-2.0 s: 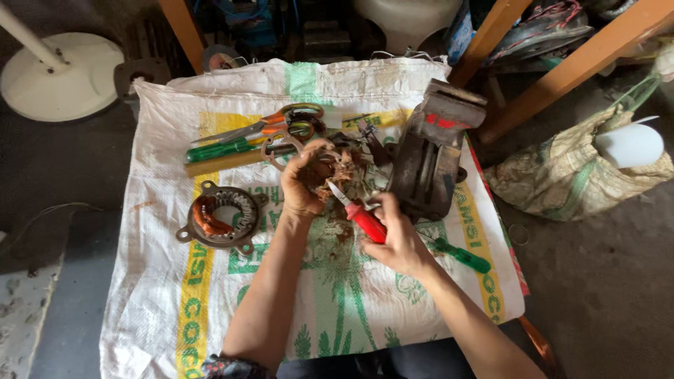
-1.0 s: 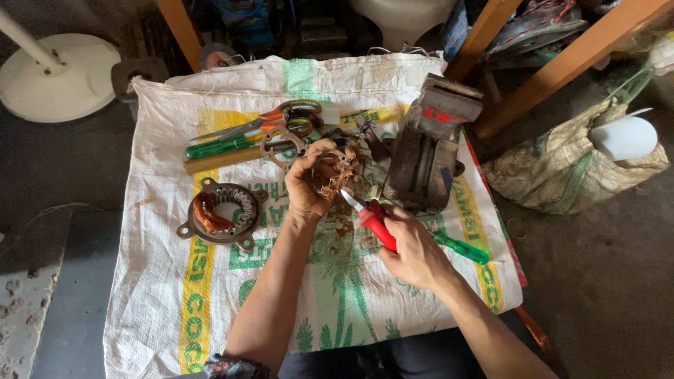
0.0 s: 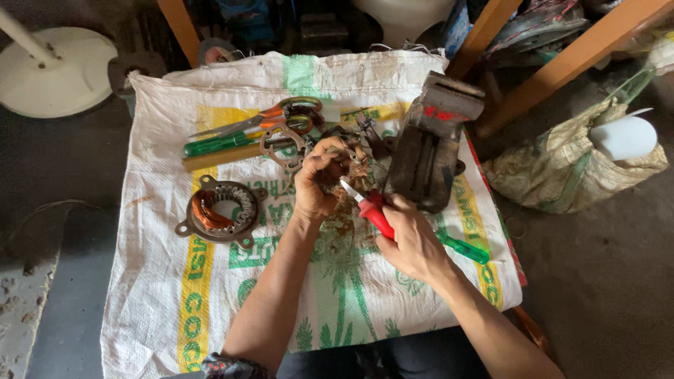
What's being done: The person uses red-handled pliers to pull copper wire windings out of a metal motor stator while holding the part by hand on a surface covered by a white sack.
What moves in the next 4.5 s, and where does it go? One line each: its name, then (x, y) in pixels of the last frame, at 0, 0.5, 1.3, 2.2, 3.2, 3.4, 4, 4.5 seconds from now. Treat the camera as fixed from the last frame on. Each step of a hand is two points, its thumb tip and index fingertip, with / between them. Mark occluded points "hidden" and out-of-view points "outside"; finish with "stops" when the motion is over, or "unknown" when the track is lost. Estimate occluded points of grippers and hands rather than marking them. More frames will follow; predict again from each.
right hand: (379, 236)/(377, 204) (371, 224)/(383, 194) (347, 242)/(372, 227) (355, 240)/(366, 215) (365, 228)/(366, 217) (359, 235)/(373, 221) (353, 238)/(371, 231) (360, 242)/(363, 222)

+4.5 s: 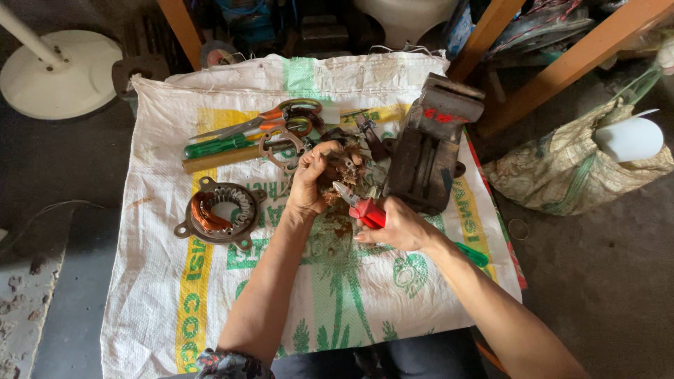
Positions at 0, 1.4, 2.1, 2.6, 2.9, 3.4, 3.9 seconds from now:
red-handled pliers: (368, 212) (363, 215) (371, 229) (373, 228) (372, 227) (376, 227) (384, 225)
left hand: (319, 156)/(338, 149) (319, 155)/(332, 145) (323, 157)/(338, 151) (318, 153)/(330, 146) (318, 154)/(331, 149) (333, 162)/(345, 154) (336, 167)/(352, 159)
right hand: (357, 240)/(360, 221) (372, 237)/(371, 207) (372, 251)/(365, 233) (379, 252)/(379, 242) (381, 255)/(368, 247) (381, 253)/(373, 247) (383, 248)/(368, 237)

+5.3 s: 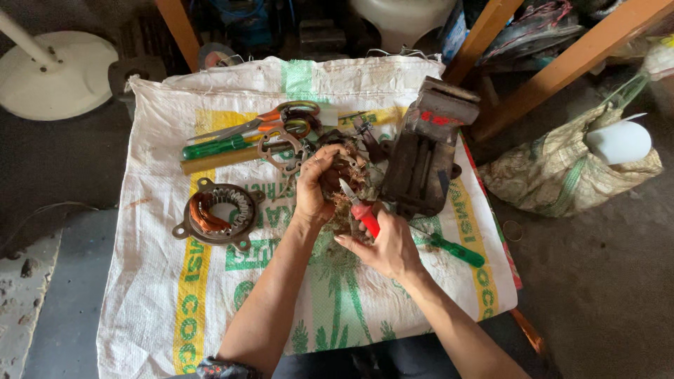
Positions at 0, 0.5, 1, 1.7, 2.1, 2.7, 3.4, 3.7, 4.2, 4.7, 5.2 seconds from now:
red-handled pliers: (364, 215) (365, 220) (377, 216) (372, 233) (371, 222) (368, 213) (363, 211) (361, 210) (362, 212) (382, 196) (375, 196)
small motor stator with frayed copper windings: (341, 175) (344, 181) (347, 180) (323, 170) (324, 170) (327, 170) (334, 175) (333, 176) (331, 174) (322, 173) (321, 172)
left hand: (328, 157)/(342, 147) (330, 162)/(349, 151) (331, 159)/(349, 152) (300, 153)/(319, 145) (301, 151)/(320, 143) (301, 153)/(319, 142) (315, 157)/(333, 149) (313, 160)/(327, 150) (308, 162)/(319, 150) (303, 156)/(317, 146) (303, 153)/(316, 143)
right hand: (338, 239)/(359, 214) (346, 241)/(358, 227) (372, 228)/(365, 216) (373, 261)/(366, 243) (382, 254)/(376, 218) (382, 250)/(380, 222) (377, 247)/(374, 216) (378, 243)/(373, 218) (376, 230)/(377, 207) (398, 238)/(396, 204) (387, 237)/(385, 196)

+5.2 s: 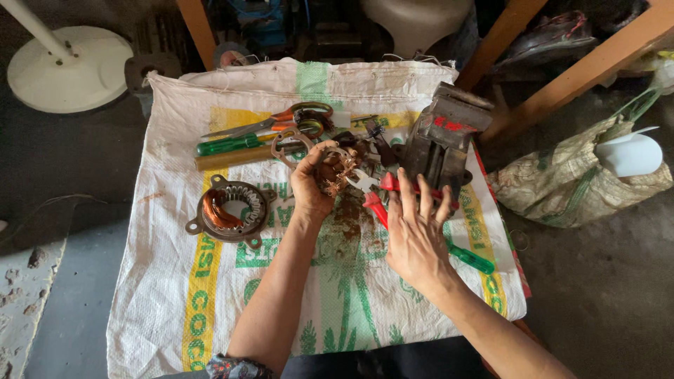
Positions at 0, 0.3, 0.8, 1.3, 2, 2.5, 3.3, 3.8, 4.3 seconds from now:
red-handled pliers: (388, 196) (388, 195) (384, 205) (386, 228) (385, 225) (389, 217) (393, 232) (378, 221) (375, 225)
small motor stator with frayed copper windings: (334, 169) (336, 171) (336, 173) (336, 172) (339, 173) (345, 178) (346, 182) (352, 182) (338, 179)
left hand: (317, 150)/(330, 141) (322, 154)/(336, 144) (321, 156)/(337, 147) (314, 153)/(334, 144) (317, 153)/(338, 143) (325, 157)/(346, 148) (327, 161)/(355, 154) (339, 165)/(363, 166) (316, 160)/(335, 154)
right hand: (398, 237)/(398, 195) (400, 233)/(401, 189) (397, 231)/(388, 220) (401, 261)/(383, 236) (394, 254)/(375, 243) (398, 245)/(374, 220) (397, 255)/(382, 244) (391, 249)/(401, 249) (382, 250)/(371, 239)

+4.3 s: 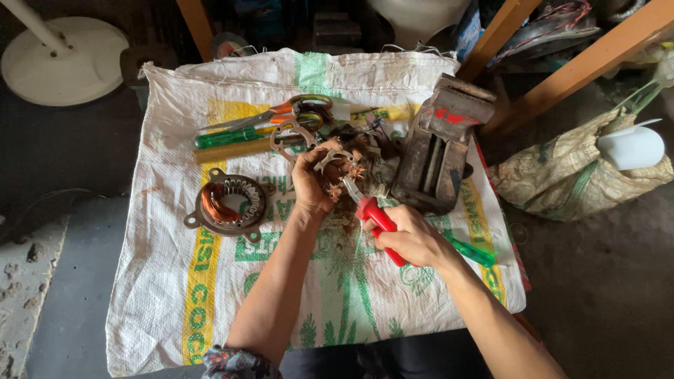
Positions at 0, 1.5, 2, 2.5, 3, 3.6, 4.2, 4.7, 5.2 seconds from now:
red-handled pliers: (375, 219) (378, 217) (378, 221) (388, 220) (375, 220) (377, 243) stops
small motor stator with frayed copper windings: (338, 173) (342, 172) (346, 174) (347, 173) (329, 166) (325, 162) (330, 168) (335, 171) (337, 173)
green-handled flat screwdriver: (458, 245) (458, 245) (458, 245) (458, 245) (458, 245) (458, 245) (383, 209) (385, 211) (385, 216)
left hand: (316, 153)/(335, 148) (317, 152)/(340, 148) (321, 148)/(341, 145) (322, 149)/(346, 146) (309, 145)/(336, 144) (301, 143)/(317, 134) (308, 147)/(328, 142) (314, 150)/(333, 146) (318, 151)/(334, 147)
right hand: (382, 244)/(371, 233) (370, 228)/(384, 208) (361, 239)/(381, 241) (380, 237)/(373, 223) (381, 242)/(397, 216) (400, 236)/(409, 231) (390, 217)/(390, 206) (389, 221)/(378, 201) (386, 218)/(377, 192)

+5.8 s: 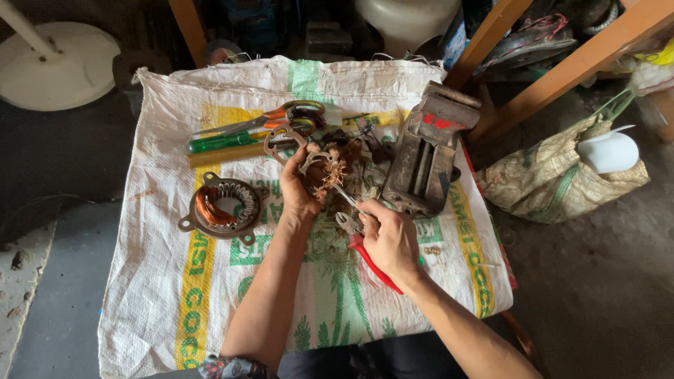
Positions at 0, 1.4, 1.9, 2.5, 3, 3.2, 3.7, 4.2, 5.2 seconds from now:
small motor stator with frayed copper windings: (322, 173) (337, 171) (339, 183) (325, 194) (329, 194) stops
green-handled flat screwdriver: (371, 217) (392, 214) (397, 229) (394, 225) (396, 224) (397, 222) (395, 223) stops
left hand: (299, 150)/(313, 149) (323, 151)/(342, 139) (334, 167)/(342, 168) (343, 217)/(327, 170) (337, 219)/(335, 171) (331, 222)/(332, 173) (334, 220)/(335, 178) (340, 218)/(335, 178) (342, 218)/(333, 177)
right hand: (368, 219)/(360, 206) (391, 218)/(386, 203) (388, 222)/(380, 214) (385, 227)/(379, 215) (389, 231)/(379, 217) (395, 227)/(385, 213) (399, 230)/(384, 217) (395, 231)/(377, 218) (385, 223)/(375, 214)

